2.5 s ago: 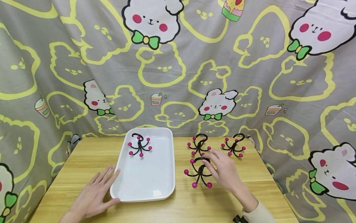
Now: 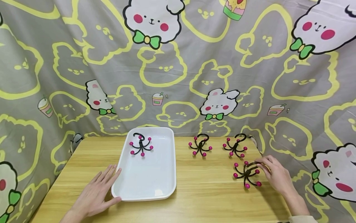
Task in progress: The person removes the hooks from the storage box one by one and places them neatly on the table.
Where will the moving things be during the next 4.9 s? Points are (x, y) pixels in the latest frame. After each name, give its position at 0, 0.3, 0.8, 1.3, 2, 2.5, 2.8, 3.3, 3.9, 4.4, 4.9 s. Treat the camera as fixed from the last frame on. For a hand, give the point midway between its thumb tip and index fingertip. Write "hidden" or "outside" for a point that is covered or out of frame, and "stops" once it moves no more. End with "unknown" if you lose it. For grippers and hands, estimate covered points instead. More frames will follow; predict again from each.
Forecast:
right hand: (259, 165) (257, 165) (250, 162) (234, 160) (203, 156) (186, 155) (175, 153) (161, 147) (148, 139) (142, 137) (139, 137)

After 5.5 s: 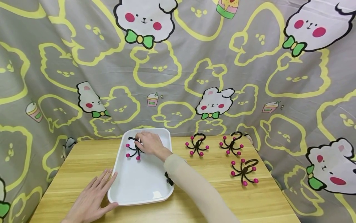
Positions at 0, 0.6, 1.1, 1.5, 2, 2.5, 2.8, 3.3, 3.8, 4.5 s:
black hook with pink ball tips: (136, 149) (136, 154) (137, 155) (139, 155) (144, 156) (152, 156) (160, 155) (177, 159) (189, 165) (202, 173)
right hand: (135, 142) (133, 144) (134, 145) (137, 144) (143, 144) (154, 144) (164, 143) (181, 148) (196, 154) (209, 165)

